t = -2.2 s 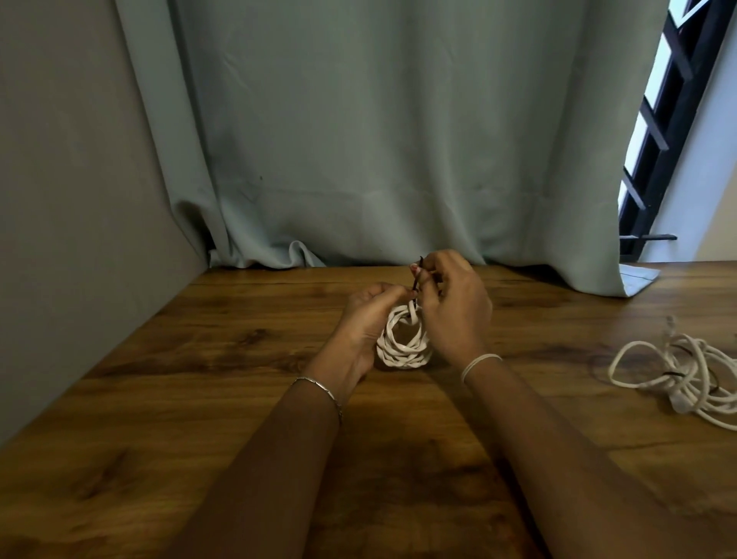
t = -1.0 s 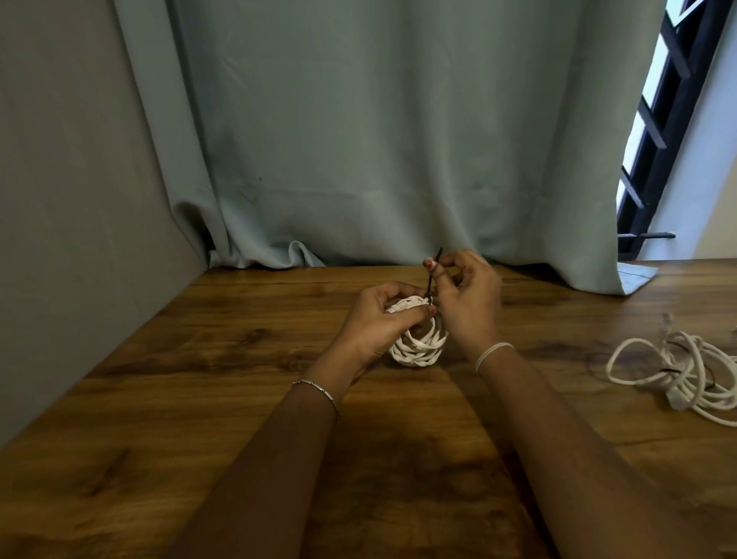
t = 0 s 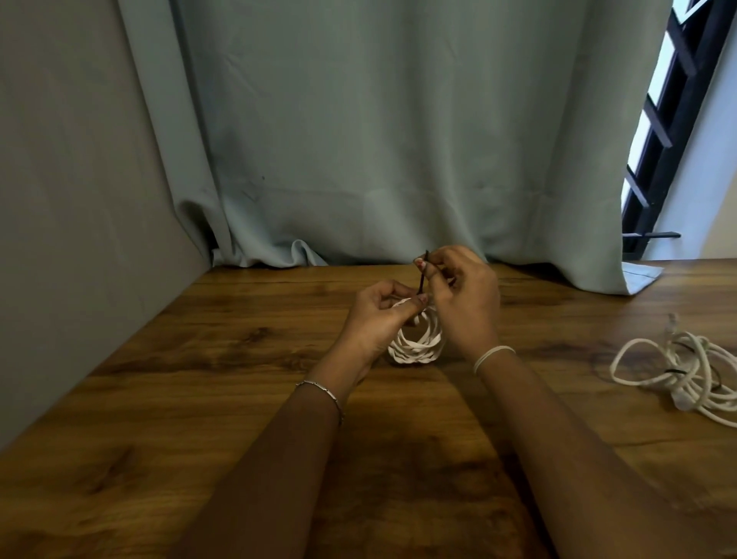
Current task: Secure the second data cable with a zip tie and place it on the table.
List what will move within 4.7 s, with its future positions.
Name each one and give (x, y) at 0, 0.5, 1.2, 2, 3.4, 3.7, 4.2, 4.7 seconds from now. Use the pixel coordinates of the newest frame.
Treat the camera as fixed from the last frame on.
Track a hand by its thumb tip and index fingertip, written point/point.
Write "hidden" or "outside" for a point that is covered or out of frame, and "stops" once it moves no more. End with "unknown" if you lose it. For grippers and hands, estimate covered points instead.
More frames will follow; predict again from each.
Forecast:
coiled white data cable: (416, 334) (425, 328) (409, 316) (394, 310) (385, 317) (386, 318) (381, 313) (381, 311)
left hand: (427, 298)/(421, 299) (435, 330)/(426, 277) (411, 305)/(404, 281) (399, 294)/(395, 289) (389, 293)/(396, 298) (392, 286)/(382, 286) (385, 286)/(379, 278) (385, 282)/(379, 277)
right hand: (422, 259)/(421, 263) (409, 288)/(404, 294) (397, 296)/(401, 287) (396, 320)/(396, 285) (396, 294)/(393, 288) (399, 297)/(395, 293) (397, 297)/(393, 292) (396, 290)/(394, 283)

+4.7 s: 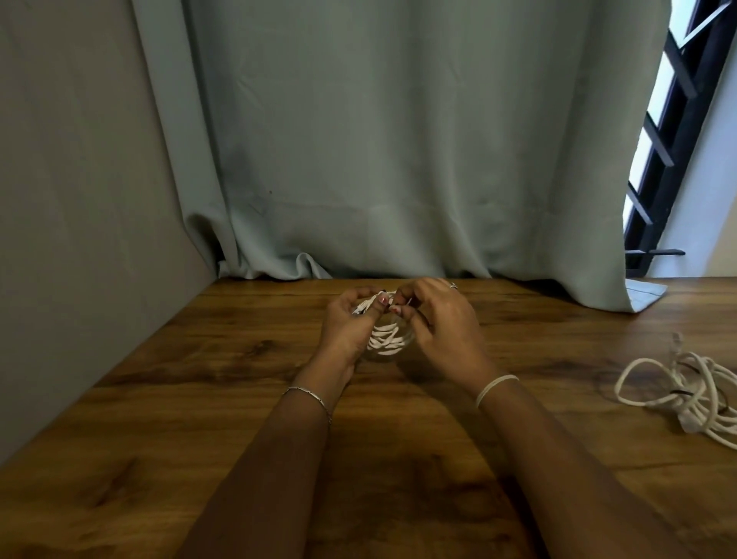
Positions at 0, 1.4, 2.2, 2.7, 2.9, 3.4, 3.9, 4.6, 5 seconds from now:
coiled white data cable: (385, 326) (399, 315) (399, 323) (399, 323) (400, 321) (399, 320) (393, 317) (390, 315) (393, 310)
left hand: (389, 297)/(384, 292) (409, 306)/(398, 289) (410, 318)/(402, 298) (409, 318)/(404, 298) (412, 316)/(405, 294) (410, 314)/(402, 294) (408, 312)/(396, 291) (400, 305)/(390, 287) (407, 305)/(392, 287)
right hand: (400, 306)/(398, 299) (419, 295)/(414, 289) (417, 316)/(417, 307) (418, 313)/(416, 301) (418, 313)/(418, 300) (417, 309)/(416, 297) (419, 306)/(413, 291) (409, 303)/(403, 286) (414, 300)/(414, 289)

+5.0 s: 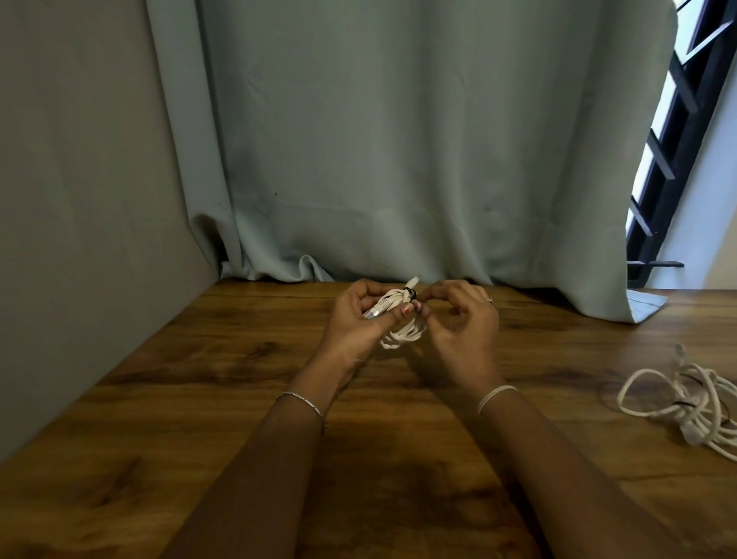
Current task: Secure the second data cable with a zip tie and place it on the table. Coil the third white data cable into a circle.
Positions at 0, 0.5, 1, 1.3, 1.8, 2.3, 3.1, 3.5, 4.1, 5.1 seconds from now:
coiled white data cable: (398, 315) (394, 312) (394, 313) (391, 316) (393, 318) (406, 321) (409, 327) (403, 334) (415, 345) (556, 408)
left hand: (413, 310)/(397, 292) (410, 307)/(395, 291) (411, 309)/(397, 288) (407, 305)/(393, 287) (400, 295)/(388, 285) (409, 299)/(400, 300) (408, 304)/(409, 301) (398, 302)/(407, 308) (404, 311)/(400, 315) (539, 360)/(531, 376)
right hand: (419, 305)/(420, 294) (416, 303)/(413, 290) (414, 308)/(411, 293) (409, 308)/(405, 289) (401, 307)/(403, 276) (412, 307)/(416, 291) (412, 313)/(413, 294) (405, 320)/(408, 300) (417, 322)/(420, 312) (600, 391)/(599, 399)

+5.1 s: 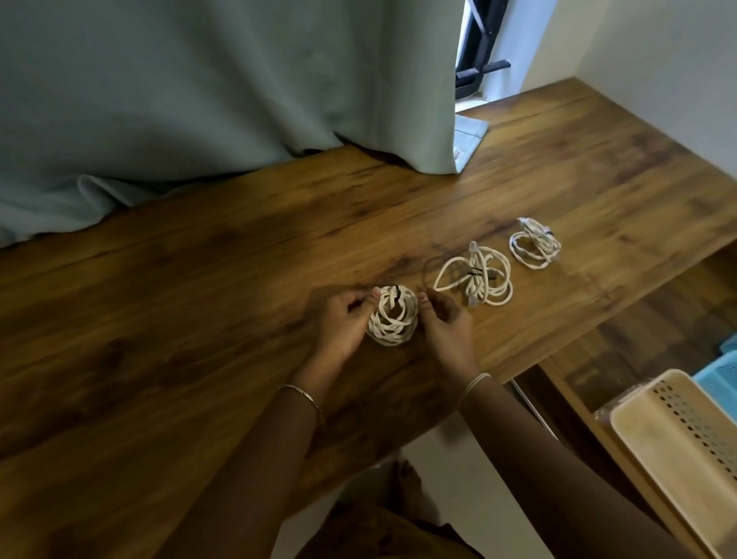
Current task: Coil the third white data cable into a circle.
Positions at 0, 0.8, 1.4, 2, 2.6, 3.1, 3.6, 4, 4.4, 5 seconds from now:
coiled white data cable: (393, 315) (403, 319) (400, 316) (400, 316) (400, 316) (400, 316) (400, 319) (512, 314) (692, 379) (712, 469)
loosely coiled white data cable: (477, 274) (477, 274) (486, 271) (496, 264) (505, 264) (473, 274) (469, 287) (556, 301) outside outside
left hand: (377, 288)/(374, 291) (408, 287)/(393, 267) (491, 272)/(462, 261) (502, 292)/(498, 265) (512, 306)/(524, 280) (445, 266)/(452, 257) (408, 306)/(385, 307) (507, 301)/(499, 293) (685, 360)/(666, 363) (721, 458)/(700, 445)
right hand: (420, 296)/(422, 292) (523, 305)/(522, 300) (509, 267)/(503, 278) (516, 254)/(496, 268) (501, 261)/(497, 266) (479, 275)/(474, 276) (476, 282)/(494, 279) (563, 298)/(586, 308) outside outside

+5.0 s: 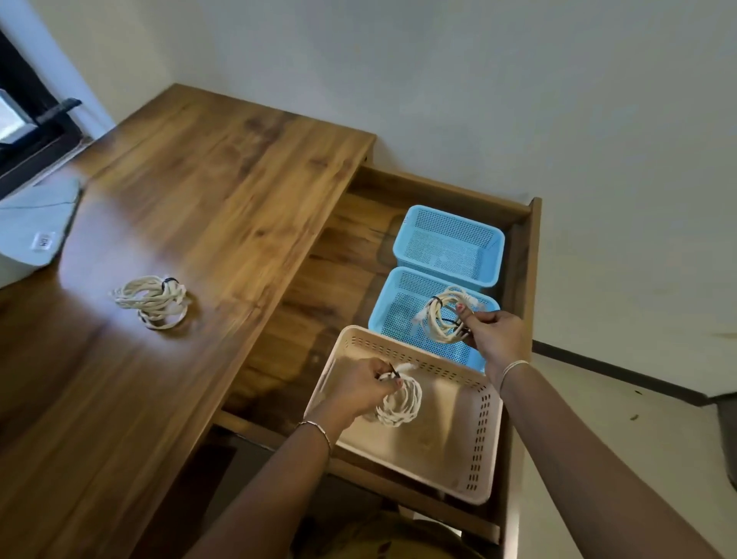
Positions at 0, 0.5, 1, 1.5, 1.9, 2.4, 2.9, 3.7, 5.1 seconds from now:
loosely coiled white data cable: (447, 315) (434, 317) (442, 323) (436, 329) (432, 333) stops
small coiled white data cable: (154, 301) (154, 301) (154, 301) (154, 301) (153, 301) (173, 291) (320, 259) (448, 253) (381, 236)
wooden drawer: (397, 346) (397, 346) (397, 346) (397, 346) (397, 346) (397, 346) (397, 346) (397, 346) (361, 332)
left hand: (399, 381)/(392, 375) (404, 387)/(391, 385) (387, 366)/(374, 355) (265, 308)/(263, 302) (122, 313)/(117, 307) (140, 290)/(150, 292) (299, 256)/(305, 255) (402, 281)/(395, 274) (419, 487)/(404, 475)
right hand: (459, 304)/(468, 318) (443, 312)/(456, 318) (430, 307)/(447, 311) (371, 281)/(394, 275) (157, 340)/(154, 275) (170, 323)/(169, 295) (331, 253)/(329, 247) (459, 251)/(461, 262) (453, 287)/(444, 292)

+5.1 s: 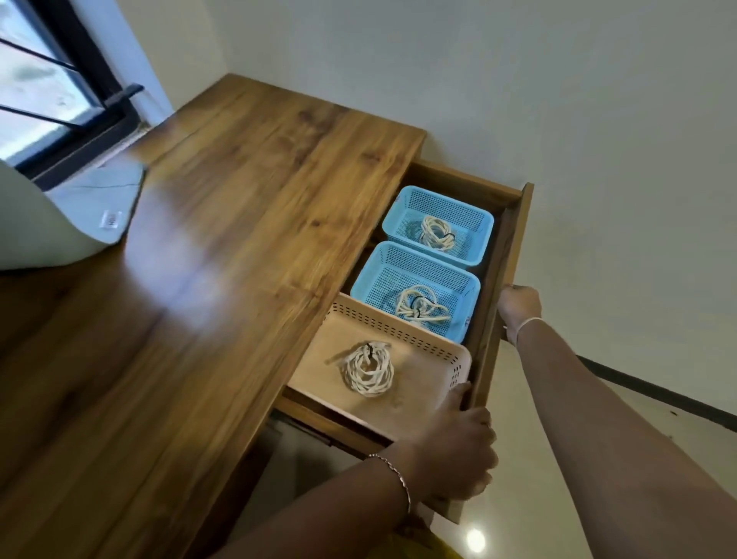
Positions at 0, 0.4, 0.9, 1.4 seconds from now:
wooden drawer: (409, 328) (379, 288) (376, 240) (375, 236)
left hand: (477, 486)/(460, 473) (386, 410)/(387, 409) (307, 354)/(295, 292) (300, 340)/(280, 287)
right hand: (508, 289)/(497, 293) (424, 250)/(421, 277) (357, 253)/(350, 264) (339, 241)/(353, 251)

